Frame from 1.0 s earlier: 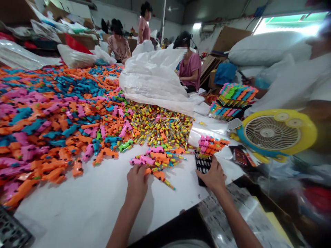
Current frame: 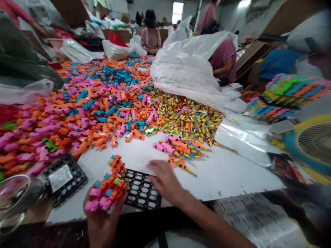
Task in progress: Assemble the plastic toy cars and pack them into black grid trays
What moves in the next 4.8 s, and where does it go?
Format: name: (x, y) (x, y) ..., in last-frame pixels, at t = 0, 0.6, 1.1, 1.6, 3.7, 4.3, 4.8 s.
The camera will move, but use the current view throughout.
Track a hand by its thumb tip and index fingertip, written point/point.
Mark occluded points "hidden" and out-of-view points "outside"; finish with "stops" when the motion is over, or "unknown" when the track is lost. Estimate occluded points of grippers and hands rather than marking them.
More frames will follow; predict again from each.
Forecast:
black grid tray with toy cars: (182, 179) (143, 187) (147, 186) (151, 180) (153, 174) (158, 165) (158, 165)
pink toy car: (161, 147) (149, 151) (141, 169) hidden hidden hidden hidden
orange toy car: (178, 163) (178, 163) (178, 163) (164, 162) hidden hidden hidden
orange toy car: hidden hidden hidden hidden (182, 161) (150, 155) hidden
right hand: (150, 179)/(148, 166) (154, 165)/(154, 162) (144, 179)/(139, 179) (164, 166)/(161, 165) (165, 168)/(165, 166) (147, 165)/(146, 165) (166, 155)/(166, 150)

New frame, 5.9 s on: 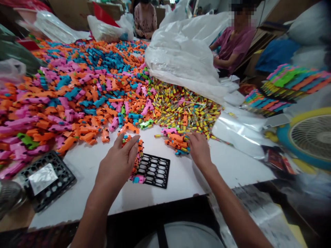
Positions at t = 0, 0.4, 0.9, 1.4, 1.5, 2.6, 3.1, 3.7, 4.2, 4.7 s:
orange toy car: (179, 144) (169, 145) (145, 169) hidden hidden hidden hidden hidden hidden hidden
orange toy car: hidden hidden (171, 143) (169, 142) (161, 144) hidden hidden hidden hidden hidden
pink toy car: hidden hidden (169, 131) (169, 131) (169, 131) (167, 131) (157, 147) hidden hidden hidden
pink toy car: hidden hidden hidden hidden hidden hidden (172, 136) (172, 136) (167, 132) (165, 130)
orange toy car: hidden hidden hidden hidden hidden hidden (177, 144) (177, 144) (177, 144) (171, 140)
left hand: (135, 145)/(137, 137) (146, 154)/(141, 137) (149, 154)/(143, 137) (148, 154)/(143, 137) (148, 155)/(144, 137) (147, 155)/(143, 138) (148, 156)/(143, 138) (149, 155)/(144, 138) (152, 151)/(144, 134) (152, 150)/(147, 135)
right hand: (186, 142)/(182, 140) (163, 158)/(164, 154) (148, 175)/(143, 173) (177, 151)/(175, 150) (170, 153)/(169, 153) (175, 141)/(173, 136) (150, 163)/(150, 161) (182, 139)/(182, 141) (182, 142)/(181, 143) (175, 147)/(174, 144)

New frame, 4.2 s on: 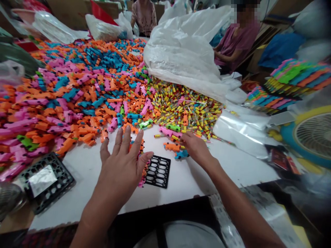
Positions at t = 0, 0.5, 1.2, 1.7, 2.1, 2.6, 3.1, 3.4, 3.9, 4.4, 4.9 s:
black grid tray with toy cars: (154, 171) (154, 171) (154, 171) (154, 171) (154, 171) (154, 171) (154, 171) (154, 171) (154, 171) (154, 171) (154, 164)
pink toy car: (167, 131) (165, 129) (165, 129) (165, 129) (165, 129) (165, 129) (165, 129) (165, 129) (165, 129) (165, 129) (168, 138)
orange toy car: (172, 147) (170, 140) (152, 151) hidden hidden hidden hidden hidden hidden hidden hidden
blue toy car: (182, 155) (182, 155) (182, 155) (179, 145) (154, 141) (152, 145) (152, 143) (152, 145) (153, 146) (152, 149) hidden
left hand: (150, 152)/(143, 134) (150, 150)/(146, 135) (151, 150)/(147, 134) (150, 151)/(149, 137) (150, 151)/(150, 134) (149, 152)/(152, 136) (149, 153)/(151, 135) (148, 153)/(150, 136) (149, 154)/(152, 136) (150, 154)/(151, 143) (157, 146)/(152, 131)
right hand: (182, 142)/(182, 143) (176, 147)/(175, 143) (151, 160)/(148, 161) (186, 156)/(186, 158) (153, 153)/(152, 155) (152, 155)/(149, 154) (151, 156)/(149, 156) (152, 155)/(152, 156) (151, 157)/(152, 157) (161, 142)/(160, 140) (164, 155)/(164, 155)

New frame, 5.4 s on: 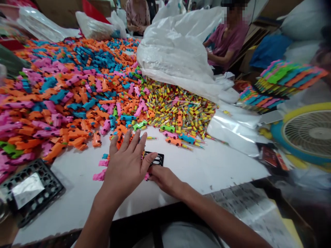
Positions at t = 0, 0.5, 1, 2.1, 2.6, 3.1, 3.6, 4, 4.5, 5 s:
orange toy car: (174, 141) (172, 143) (150, 167) hidden hidden hidden hidden hidden hidden hidden
blue toy car: (188, 138) (188, 138) (188, 138) (159, 149) (153, 163) hidden hidden hidden hidden hidden
pink toy car: (171, 135) (171, 135) (171, 135) (171, 135) (171, 135) (160, 145) (155, 156) hidden hidden hidden
green toy car: (168, 127) (168, 127) (168, 127) (168, 127) (168, 127) (168, 127) (168, 127) (165, 140) (153, 147) (156, 151)
left hand: (152, 153)/(146, 135) (154, 151)/(144, 132) (154, 152)/(145, 131) (154, 156)/(147, 136) (154, 154)/(148, 135) (152, 155)/(148, 135) (154, 151)/(148, 136) (155, 152)/(148, 136) (156, 153)/(150, 134) (153, 153)/(155, 140)
right hand: (149, 177)/(145, 176) (170, 155)/(169, 154) (152, 171)/(148, 170) (154, 165)/(152, 162) (169, 150)/(164, 146) (157, 159)/(156, 159) (172, 142)/(169, 139) (160, 153)/(159, 151) (157, 159)/(156, 161) (163, 145)/(160, 145)

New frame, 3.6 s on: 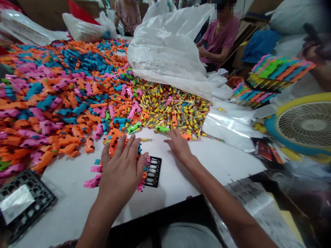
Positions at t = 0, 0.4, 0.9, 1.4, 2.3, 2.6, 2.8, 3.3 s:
green toy car: (162, 128) (159, 143) (146, 151) (149, 155) stops
left hand: (146, 155)/(139, 141) (147, 156)/(140, 141) (148, 158)/(141, 139) (145, 158)/(148, 143) (145, 158)/(148, 141) (145, 159)/(149, 142) (145, 159)/(149, 143) (144, 155)/(147, 141)
right hand: (166, 144)/(163, 141) (154, 156)/(153, 154) (152, 163)/(151, 164) (157, 148)/(154, 148) (153, 157)/(149, 158) (154, 159)/(149, 159) (155, 157)/(147, 160) (195, 142)/(194, 140)

